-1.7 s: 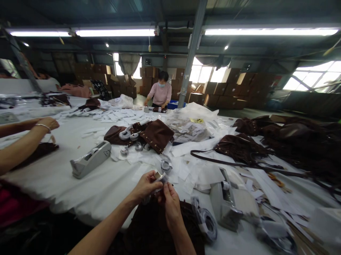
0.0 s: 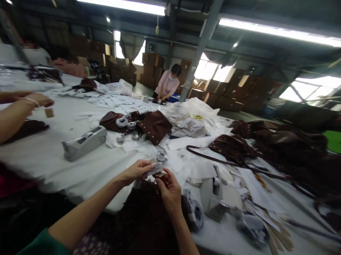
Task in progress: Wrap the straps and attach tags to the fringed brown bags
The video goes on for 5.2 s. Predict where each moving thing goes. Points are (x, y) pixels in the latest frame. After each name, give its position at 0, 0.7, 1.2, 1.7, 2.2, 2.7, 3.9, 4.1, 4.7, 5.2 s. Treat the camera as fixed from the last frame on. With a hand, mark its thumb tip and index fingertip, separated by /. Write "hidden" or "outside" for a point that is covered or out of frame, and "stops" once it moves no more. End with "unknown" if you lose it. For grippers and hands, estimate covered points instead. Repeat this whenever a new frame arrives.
coiled strap wrapped in white: (155, 169) (154, 173) (154, 179) (153, 182) (153, 179) (148, 181) (150, 175) (148, 175) (147, 175) (151, 180)
left hand: (155, 165)/(153, 172) (156, 173)/(148, 178) (155, 181)/(150, 186) (152, 186)/(151, 189) (153, 179)/(153, 183) (151, 176)/(150, 179) (148, 171)/(149, 173) (148, 169)/(149, 172) (149, 169)/(149, 171) (153, 175)/(153, 179)
right hand: (156, 178)/(161, 167) (157, 174)/(154, 173) (156, 179)/(156, 180) (155, 183)/(152, 182) (157, 183)/(151, 177) (157, 180)/(150, 173) (155, 173)/(153, 169) (152, 176)/(157, 161) (151, 174)/(153, 164) (153, 182)/(156, 170)

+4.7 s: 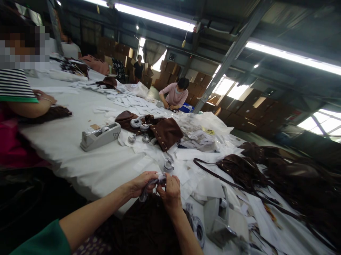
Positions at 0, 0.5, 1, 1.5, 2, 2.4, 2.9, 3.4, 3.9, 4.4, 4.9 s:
coiled strap wrapped in white: (157, 181) (158, 187) (162, 188) (161, 188) (164, 191) (167, 192) (169, 203) (168, 204) (167, 198) (165, 193) (159, 184)
left hand: (160, 176)/(160, 179) (164, 183)/(162, 187) (167, 188)/(167, 191) (166, 188)/(168, 190) (170, 194)/(171, 195) (169, 194)/(171, 195) (170, 206)/(174, 202) (167, 211)/(172, 209) (166, 204)/(169, 201) (166, 197)/(168, 196) (161, 183)/(159, 187)
right hand: (161, 182)/(164, 172) (161, 190)/(166, 179) (233, 223)/(230, 233) (236, 238)/(233, 240) (229, 239)/(223, 245) (229, 243)/(224, 247) (185, 231)/(181, 229) (171, 204)/(170, 219) (170, 200)/(171, 212) (168, 197)/(173, 195) (163, 188)/(165, 181)

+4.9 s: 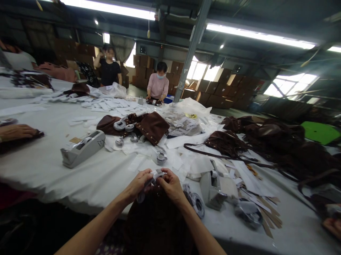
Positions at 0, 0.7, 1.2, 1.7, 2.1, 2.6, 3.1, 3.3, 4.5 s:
fringed brown bag with wrapped straps: (157, 223) (157, 223) (157, 223) (144, 203) (151, 200) (153, 201) (156, 195) (159, 192) (170, 170)
coiled strap wrapped in white: (155, 176) (150, 168) (150, 166) (122, 152) (126, 155) stops
left hand: (154, 174)/(153, 178) (151, 166)/(151, 171) (149, 158)/(147, 167) (127, 149)/(122, 148) (148, 171)/(153, 183) unknown
right hand: (157, 178)/(158, 171) (151, 172)/(152, 161) (156, 169)/(157, 160) (167, 186)/(165, 182) (156, 167)/(154, 166) (163, 181)/(159, 185) (157, 177)/(155, 189) (159, 179)/(156, 188) unknown

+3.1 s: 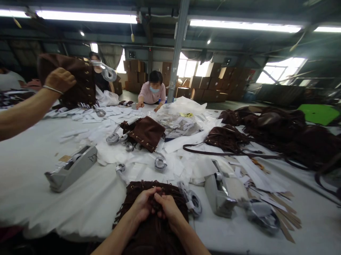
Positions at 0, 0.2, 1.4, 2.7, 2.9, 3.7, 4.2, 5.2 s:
fringed brown bag with wrapped straps: (153, 216) (157, 211) (166, 184) (137, 216) (144, 227) (147, 230) (145, 231) (141, 232)
small white foam sheet: hidden hidden hidden (158, 201) (151, 207) (157, 211) (158, 208) (152, 208)
left hand: (157, 186)/(160, 188) (161, 184)/(163, 186) (188, 148)/(189, 146) (160, 188)/(162, 192) (157, 190)/(157, 195) (161, 196)/(159, 194) (161, 200)/(158, 195) (156, 194)/(156, 195)

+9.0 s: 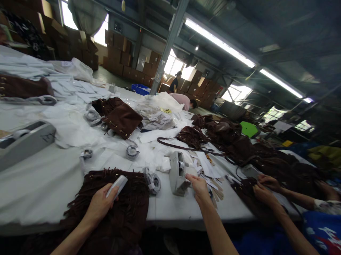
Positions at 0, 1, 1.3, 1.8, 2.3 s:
left hand: (120, 185)/(117, 197) (119, 185)/(118, 191) (118, 187)/(119, 191) (117, 187)/(119, 179) (117, 176)/(116, 177)
right hand: (190, 169)/(188, 170) (145, 192)/(145, 196) (117, 182)/(121, 192) (117, 180)/(125, 190) (120, 178)/(129, 172)

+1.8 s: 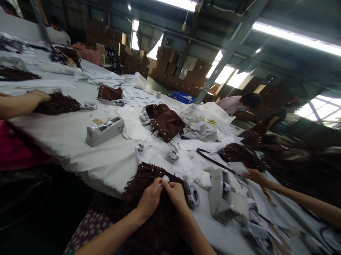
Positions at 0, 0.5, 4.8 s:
fringed brown bag with wrapped straps: (155, 204) (154, 201) (127, 112)
left hand: (162, 187)/(164, 180) (164, 177)/(162, 177) unknown
right hand: (162, 180)/(167, 192) (167, 179)/(172, 176) unknown

